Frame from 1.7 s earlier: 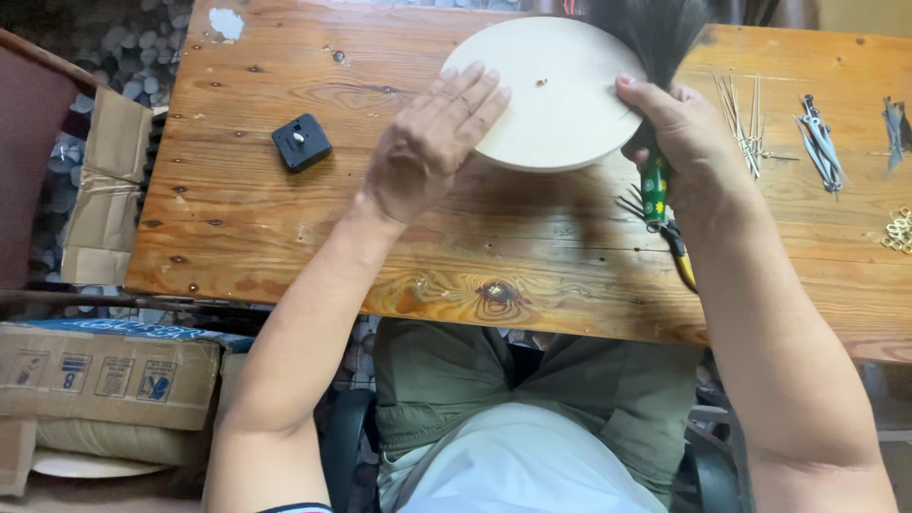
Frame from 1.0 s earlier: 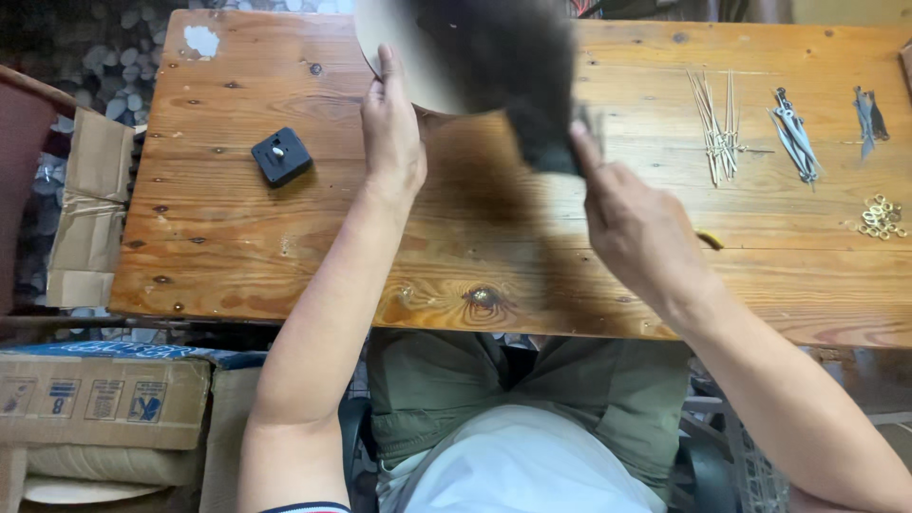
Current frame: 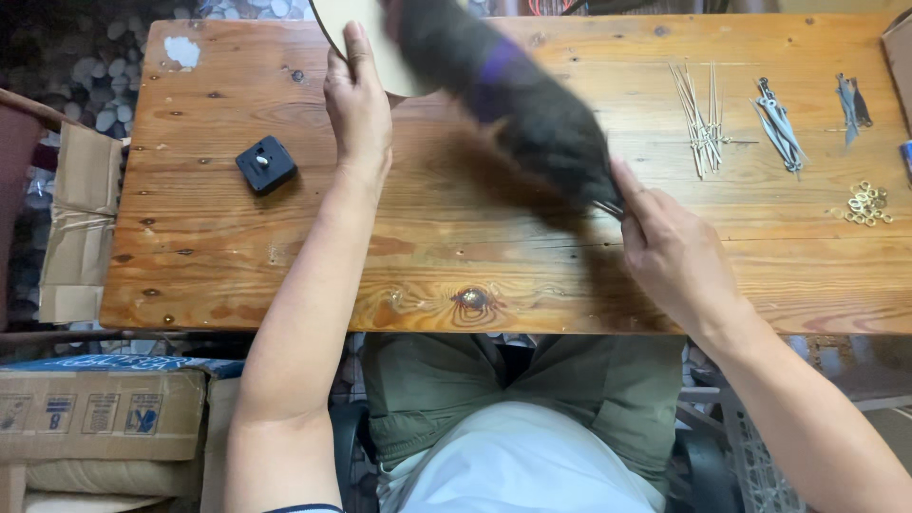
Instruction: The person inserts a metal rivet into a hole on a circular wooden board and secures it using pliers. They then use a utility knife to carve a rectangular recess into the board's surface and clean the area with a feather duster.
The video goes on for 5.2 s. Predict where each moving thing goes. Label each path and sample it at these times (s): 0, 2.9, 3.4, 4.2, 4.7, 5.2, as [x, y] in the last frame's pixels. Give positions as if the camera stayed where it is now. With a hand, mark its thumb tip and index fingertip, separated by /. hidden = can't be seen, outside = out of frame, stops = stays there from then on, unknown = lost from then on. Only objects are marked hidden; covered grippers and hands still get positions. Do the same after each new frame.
round wooden board: [382, 29] [431, 133] [460, 139] [465, 141] [451, 146] [455, 152]
orange and black utility knife: hidden outside [866, 222] [574, 216] [545, 204] [526, 197]
left hand: [347, 35]/[369, 36] [368, 117]/[382, 109] [386, 116]/[418, 131] [428, 145]/[437, 143] [421, 162]/[433, 181] [426, 181]/[435, 200]
right hand: [631, 225]/[617, 163] outside unknown

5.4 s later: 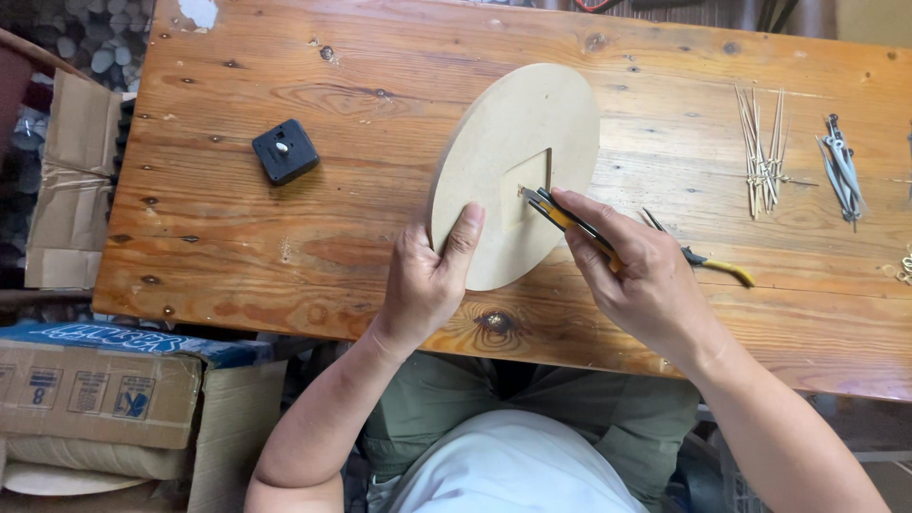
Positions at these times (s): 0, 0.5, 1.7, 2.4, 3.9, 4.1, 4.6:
orange and black utility knife: [573, 228] [561, 243] [563, 252] [555, 280] [541, 259] [534, 283] [539, 290]
left hand: [476, 214]/[481, 234] [483, 222]/[486, 242] [482, 259]/[485, 226] [491, 266]/[489, 239] [474, 250]/[456, 199] [492, 265]/[477, 228] [487, 276]/[477, 233]
right hand: [576, 240]/[557, 200] [567, 256]/[548, 221] [569, 267]/[554, 225] [563, 272]/[544, 234] [549, 272]/[536, 233] [542, 281]/[530, 242] [543, 273]/[526, 239]

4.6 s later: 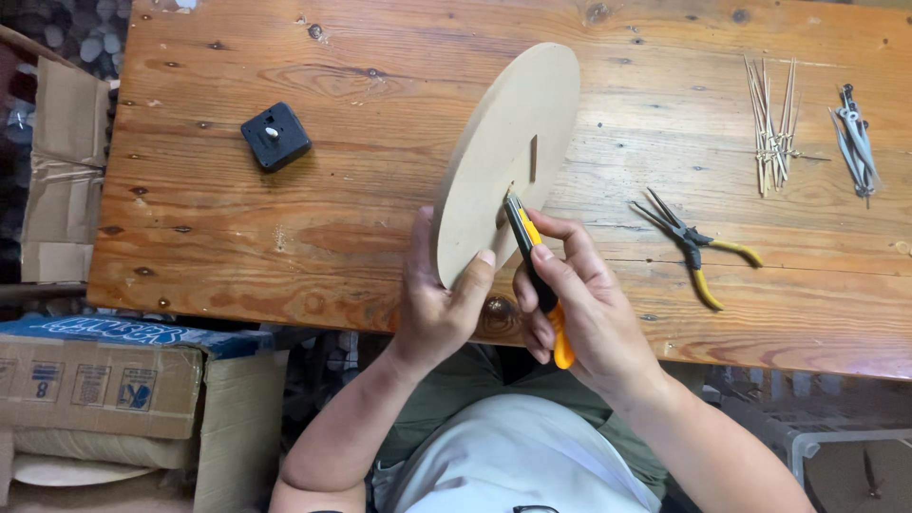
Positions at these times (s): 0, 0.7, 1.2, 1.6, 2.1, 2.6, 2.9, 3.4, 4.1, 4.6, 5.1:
round wooden board: [507, 167] [506, 179] [479, 169] [498, 171] [499, 166] [502, 167] [500, 171] [513, 170] [539, 186] [538, 192] [531, 184]
orange and black utility knife: [539, 276] [545, 292] [586, 222] [553, 197] [587, 181] [574, 173] [582, 183] [580, 219] [581, 231] [589, 288] [578, 248]
left hand: [485, 263]/[473, 219] [493, 266]/[492, 238] [455, 226]/[473, 232] [475, 224]/[486, 212] [460, 224]/[475, 209] [458, 229]/[467, 208] [453, 229]/[462, 209] [476, 251]/[483, 234] [500, 261]/[507, 224] [499, 269]/[509, 235] [497, 259]/[507, 219]
right hand: [542, 259]/[525, 224] [547, 261]/[521, 238] [571, 236]/[577, 202] [504, 199]/[515, 186] [547, 185]/[569, 173] [535, 178]/[555, 175] [569, 194]/[587, 169] [572, 223]/[569, 197] [573, 239]/[568, 210] [563, 241]/[539, 257] [556, 251]/[553, 217]

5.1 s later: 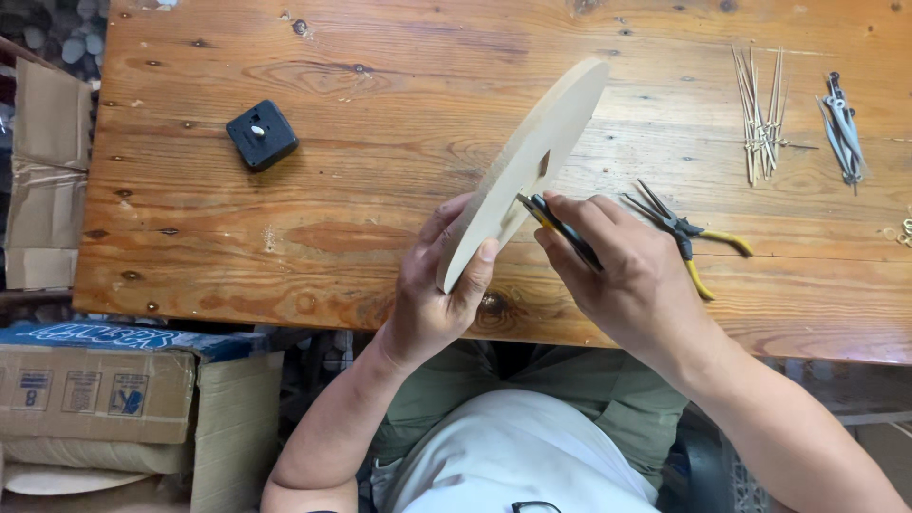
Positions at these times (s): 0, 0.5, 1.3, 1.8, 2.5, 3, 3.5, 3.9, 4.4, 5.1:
round wooden board: [523, 175] [520, 166] [529, 171] [523, 177] [515, 159] [514, 158] [519, 161] [525, 161] [533, 164] [514, 150]
orange and black utility knife: [571, 239] [607, 209] [568, 211] [579, 275] [568, 194] [610, 200] [615, 193] [581, 197] [581, 256] [666, 180]
left hand: [490, 252]/[499, 211] [485, 242]/[489, 204] [493, 246]/[500, 209] [490, 253]/[500, 218] [481, 236]/[482, 200] [472, 213]/[483, 195] [484, 221]/[483, 235] [488, 225]/[477, 246] [495, 239]/[496, 221] [458, 209]/[475, 185]
right hand: [549, 243]/[546, 209] [597, 205]/[560, 183] [561, 227]/[563, 203] [550, 225]/[524, 250] [564, 224]/[562, 178] [579, 211]/[556, 186] [613, 208]/[548, 185] [573, 214]/[563, 177] [569, 217]/[569, 270] [592, 187]/[647, 185]

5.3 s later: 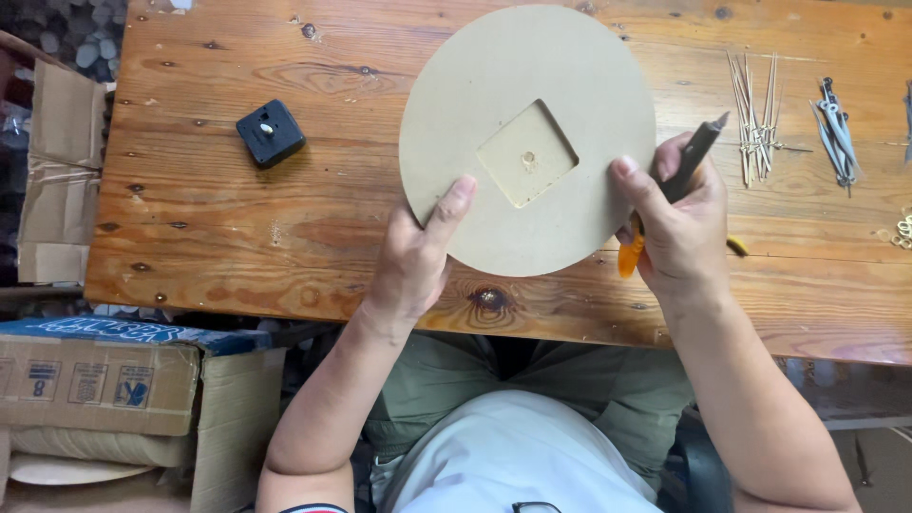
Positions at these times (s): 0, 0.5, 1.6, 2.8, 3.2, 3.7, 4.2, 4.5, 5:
round wooden board: [527, 141] [555, 126] [521, 176] [527, 176] [535, 174] [545, 180] [547, 191] [549, 185] [530, 166]
orange and black utility knife: [674, 190] [683, 201] [582, 325] [626, 208] [623, 208] [601, 234] [607, 288] [594, 242] [602, 226]
left hand: [461, 188]/[464, 177] [552, 226]/[541, 132] [488, 212]/[503, 197] [497, 233]/[511, 220] [506, 241]/[513, 245] [513, 255]/[514, 251] [514, 270]/[525, 239] [496, 274]/[520, 210] [484, 224]/[493, 205]
right hand: [624, 166]/[661, 182] [643, 173]/[678, 197] [536, 322]/[572, 301] [592, 211]/[570, 197] [591, 210]/[577, 190] [578, 236]/[589, 232] [571, 232]/[551, 270] [565, 236]/[559, 236] [580, 229]/[595, 206]

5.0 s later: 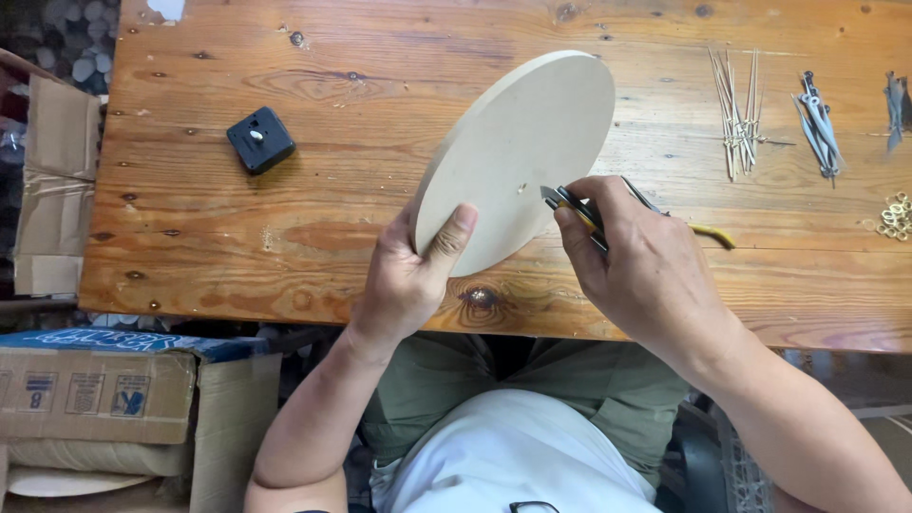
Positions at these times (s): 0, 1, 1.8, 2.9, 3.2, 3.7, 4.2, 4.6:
round wooden board: [513, 165] [519, 192] [505, 190] [519, 189] [522, 187] [519, 185] [522, 185] [517, 179]
orange and black utility knife: [587, 222] [561, 290] [551, 278] [558, 303] [558, 290] [561, 284] [580, 295] [599, 197]
left hand: [469, 224]/[479, 204] [485, 263]/[472, 253] [486, 261]/[483, 218] [496, 286]/[486, 251] [504, 275]/[497, 239] [500, 273]/[491, 237] [499, 270]/[487, 233] [480, 250]/[483, 215]
right hand: [565, 226]/[581, 203] [538, 249]/[536, 256] [538, 243]/[532, 236] [543, 246]/[529, 248] [544, 240]/[535, 242] [545, 239]/[534, 245] [554, 229]/[535, 248] [523, 220]/[597, 186]

